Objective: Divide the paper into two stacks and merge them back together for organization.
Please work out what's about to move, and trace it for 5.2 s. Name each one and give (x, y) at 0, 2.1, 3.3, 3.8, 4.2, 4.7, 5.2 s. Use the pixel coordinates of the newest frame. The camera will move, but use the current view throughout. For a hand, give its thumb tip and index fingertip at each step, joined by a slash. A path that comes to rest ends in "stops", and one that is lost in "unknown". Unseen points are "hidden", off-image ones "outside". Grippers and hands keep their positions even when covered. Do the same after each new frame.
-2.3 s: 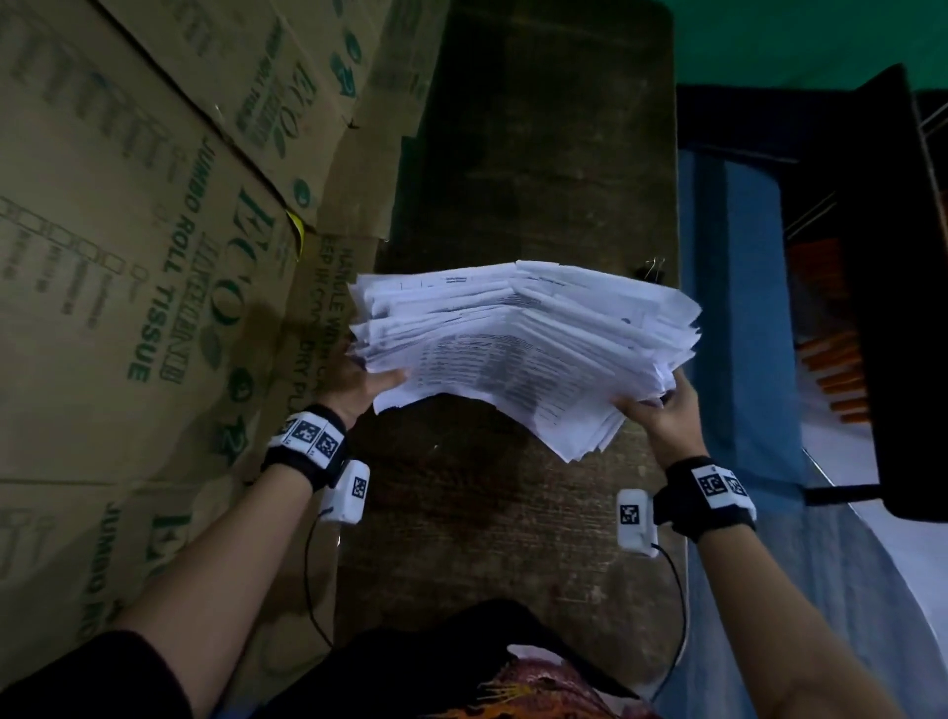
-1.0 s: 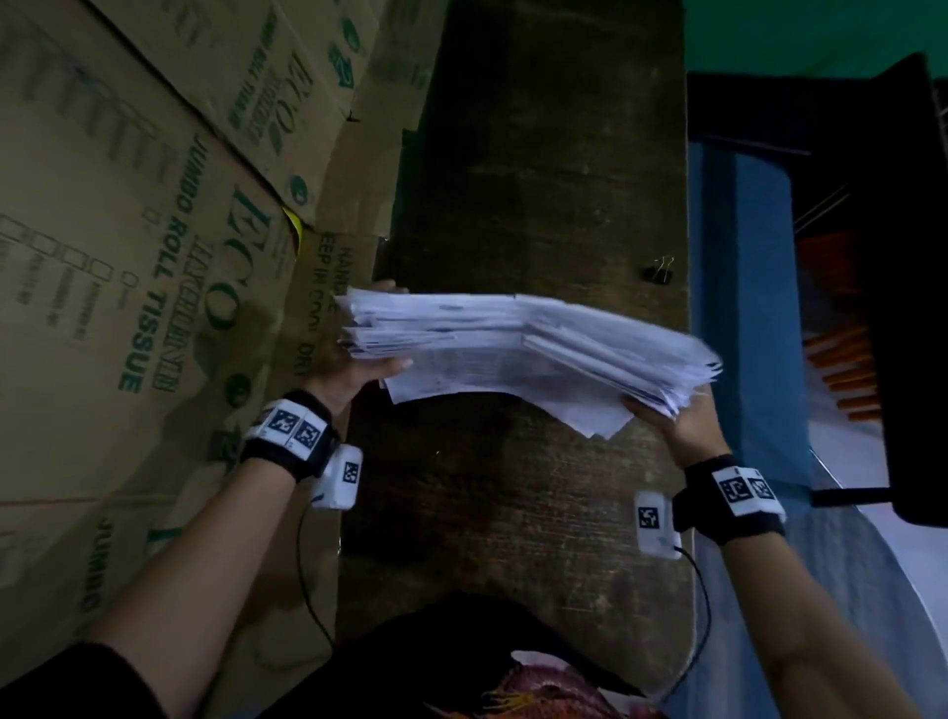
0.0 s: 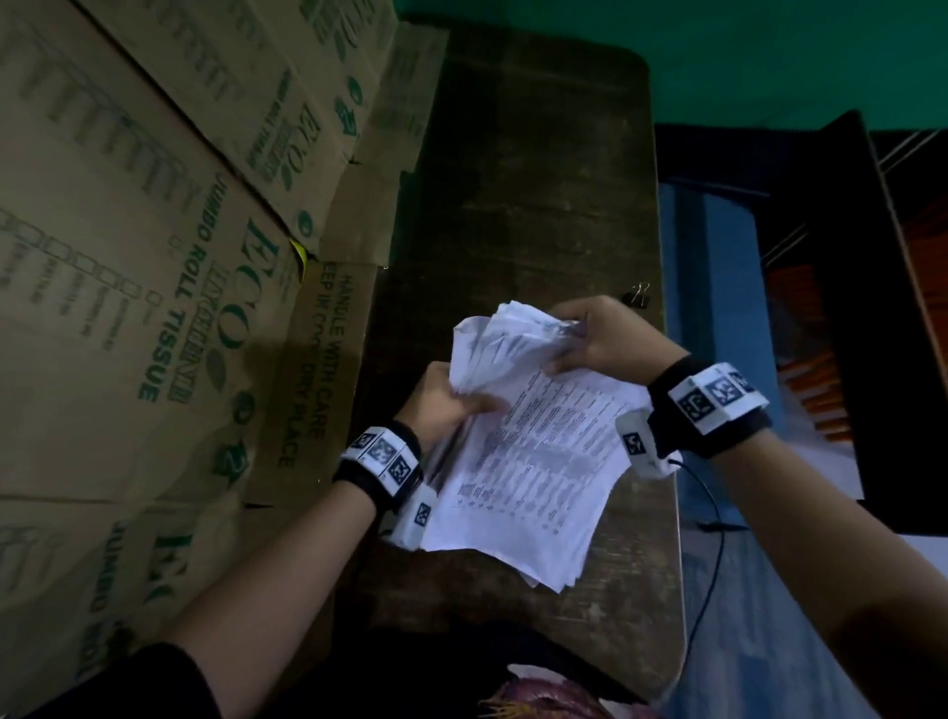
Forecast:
thick stack of printed paper: (530, 445) (521, 359) (527, 351) (539, 348) (538, 348) (531, 372) (533, 376)
left hand: (512, 404)/(494, 379) (471, 357)/(449, 324) (452, 417)/(432, 378) (469, 384)/(438, 338) (479, 353)/(462, 306) (472, 374)/(449, 311) (472, 359)/(460, 323)
right hand: (548, 372)/(538, 340) (570, 385)/(578, 358) (593, 378)/(611, 337) (635, 381)/(651, 323) (598, 363)/(604, 329) (601, 422)/(606, 396) (581, 389)/(600, 360)

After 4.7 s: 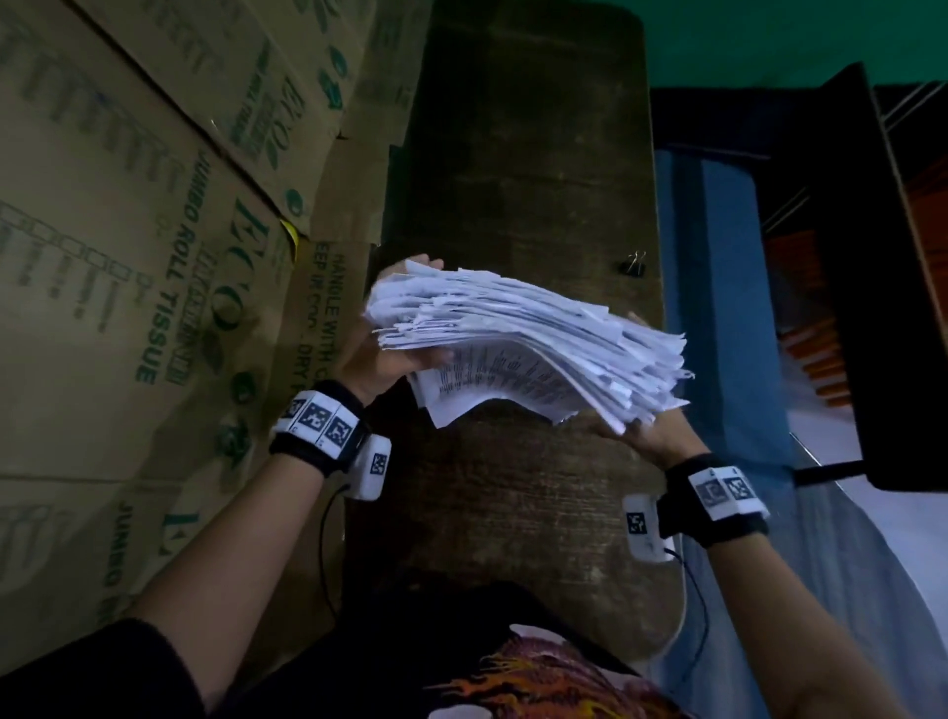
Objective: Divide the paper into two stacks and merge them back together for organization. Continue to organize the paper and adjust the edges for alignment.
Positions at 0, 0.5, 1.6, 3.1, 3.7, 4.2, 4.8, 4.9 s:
thick stack of printed paper: (526, 341) (527, 344) (511, 447) (523, 424) (508, 433) (504, 434) (514, 434) (512, 435)
left hand: (465, 344)/(441, 283) (466, 330)/(453, 294) (471, 406)/(431, 377) (449, 364)/(452, 348) (451, 377)/(434, 355) (464, 380)/(458, 363) (458, 391)/(455, 366) (461, 389)/(454, 364)
right hand: (597, 388)/(602, 363) (575, 355)/(593, 325) (567, 402)/(596, 369) (570, 379)/(580, 362) (531, 374)/(566, 322) (502, 356)/(483, 349) (486, 357)/(494, 334) (481, 354)/(495, 338)

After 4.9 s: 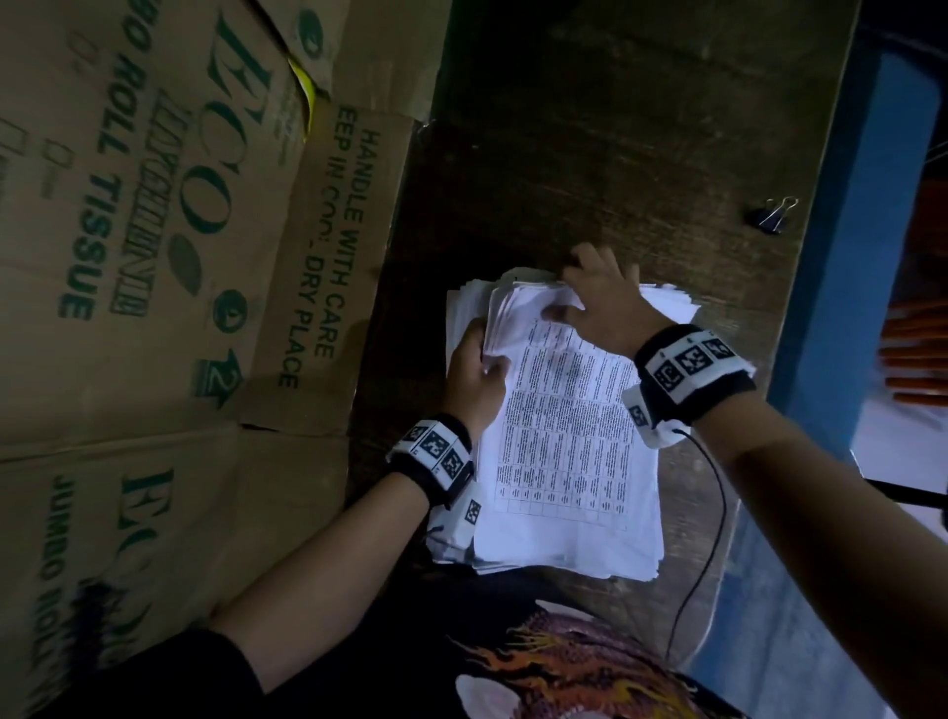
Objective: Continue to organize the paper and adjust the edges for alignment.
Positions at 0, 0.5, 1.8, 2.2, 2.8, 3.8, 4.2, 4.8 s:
thick stack of printed paper: (563, 427) (559, 431) (551, 432) (551, 436) (566, 430) (576, 467) (571, 456) (581, 431)
left hand: (508, 356)/(505, 321) (492, 343)/(496, 313) (458, 338)/(461, 325) (484, 365)/(458, 320) (495, 373)/(500, 360) (533, 315)/(536, 285) (520, 318)/(530, 290) (545, 308)/(561, 306)
right hand: (544, 315)/(565, 294) (655, 360)/(670, 353) (544, 306)/(556, 291) (533, 331)/(527, 286) (634, 348)/(722, 301) (644, 446)/(660, 425) (644, 420)/(661, 390) (639, 392)/(668, 375)

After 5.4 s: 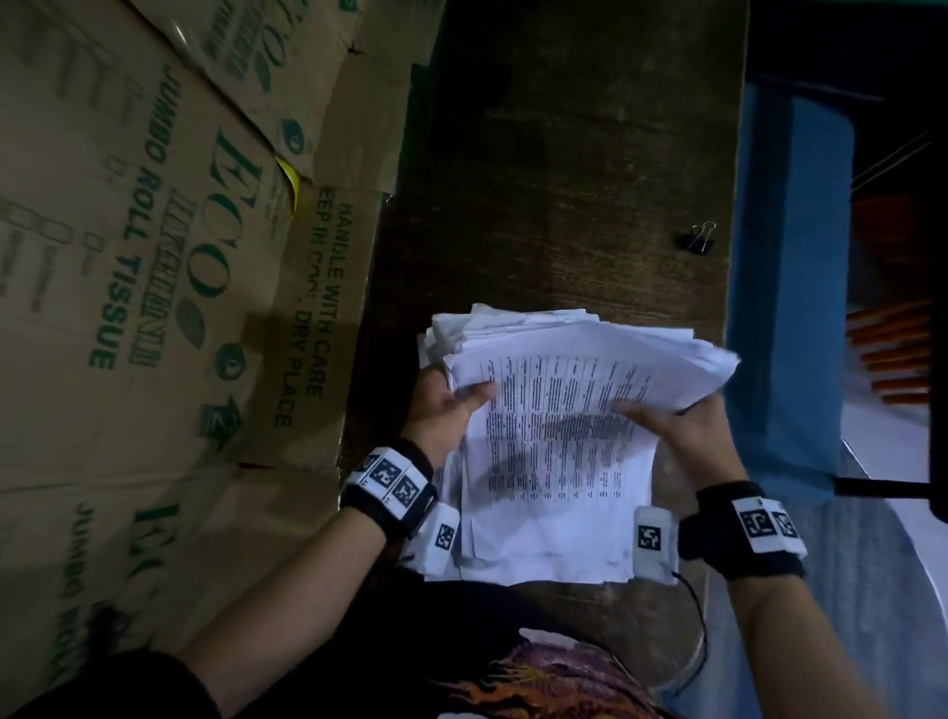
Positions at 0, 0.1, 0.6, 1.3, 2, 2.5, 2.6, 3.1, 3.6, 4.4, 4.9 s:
thick stack of printed paper: (555, 437) (563, 430) (586, 403) (602, 354) (616, 339) (580, 335) (589, 343) (554, 444) (520, 457) (527, 444) (520, 447)
left hand: (496, 384)/(489, 367) (490, 375)/(488, 351) (519, 396)/(499, 357) (515, 384)/(501, 297) (529, 309)/(534, 268) (486, 315)/(462, 271) (488, 332)/(468, 286) (459, 374)/(447, 358) (437, 395)/(436, 396) (455, 417)/(450, 399) (452, 415)/(454, 412)
right hand: (615, 409)/(632, 371) (616, 409)/(628, 374) (636, 432)/(652, 393) (680, 388)/(695, 355) (716, 363)/(746, 314) (651, 386)/(678, 339) (653, 389)/(696, 334) (618, 380)/(629, 343) (531, 375)/(515, 315) (492, 366)/(470, 381) (466, 368)/(437, 386)

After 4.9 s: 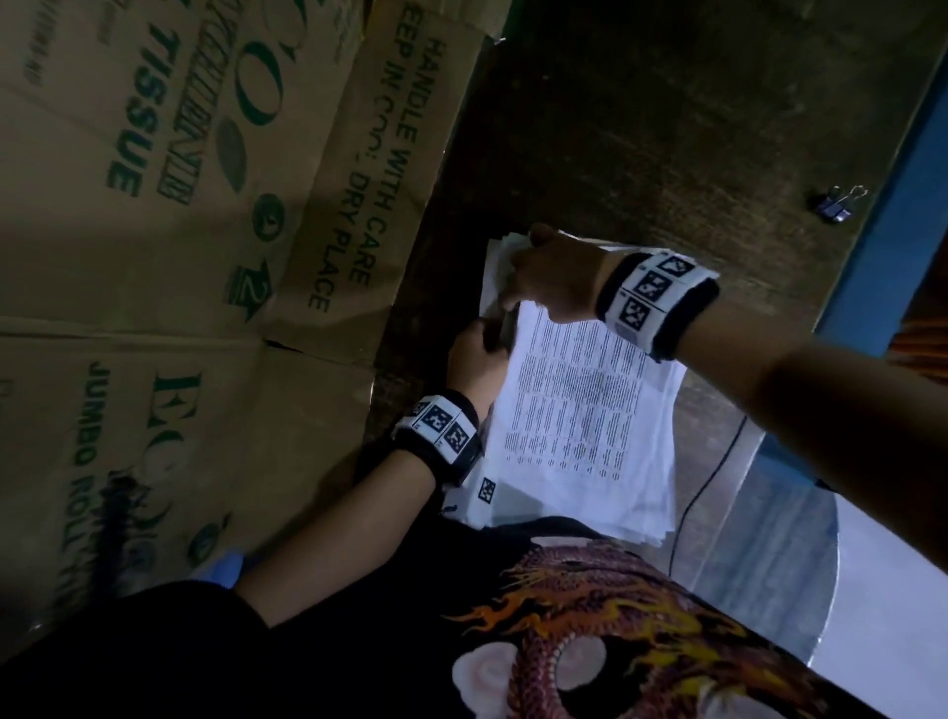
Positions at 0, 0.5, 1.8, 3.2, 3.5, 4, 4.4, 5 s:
thick stack of printed paper: (581, 393) (592, 388) (729, 409) (595, 399) (606, 399) (604, 397) (609, 399) (585, 398)
thin bunch of letter sheets: hidden hidden hidden hidden hidden (687, 382) (687, 390) (796, 430)
left hand: (510, 339)/(510, 336) (515, 338)/(476, 327) (610, 386)/(590, 293) (569, 342)/(547, 265) (730, 367)/(668, 313) (678, 340)/(653, 285) (679, 345)/(665, 289) (676, 361)/(675, 308)
right hand: (547, 293)/(504, 305) (684, 358)/(728, 369) (797, 465)/(842, 403) (709, 368)/(701, 352) (710, 369)/(691, 355) (721, 361)/(700, 356) (691, 388)/(697, 379) (797, 449)/(822, 427)

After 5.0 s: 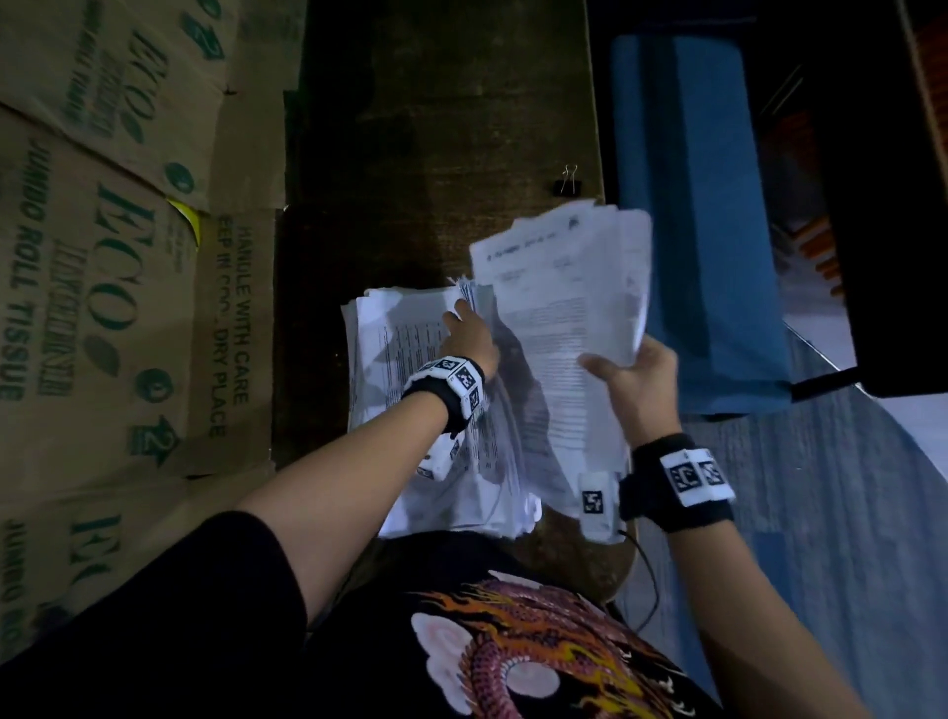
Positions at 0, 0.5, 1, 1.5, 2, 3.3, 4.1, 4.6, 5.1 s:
thick stack of printed paper: (432, 408) (317, 367) (317, 367) (317, 367) (317, 367) (429, 404) (378, 307) (345, 382) (354, 351)
thin bunch of letter sheets: (570, 348) (548, 293) (434, 399) (456, 405) (446, 402) hidden hidden hidden hidden
left hand: (487, 346)/(468, 309) (471, 318)/(458, 294) (382, 399)/(379, 387) (420, 414)/(414, 387) (398, 409)/(389, 384) (397, 384)/(364, 378) (330, 345)/(313, 323) (322, 387)/(309, 301) (311, 338)/(285, 287)
right hand: (580, 362)/(587, 337) (594, 312)/(606, 278) (493, 372)/(504, 363) (481, 388)/(510, 396) (550, 372)/(558, 352) (475, 387)/(526, 386) (479, 354)/(488, 325) (456, 372)/(468, 314) (459, 360)/(490, 292)

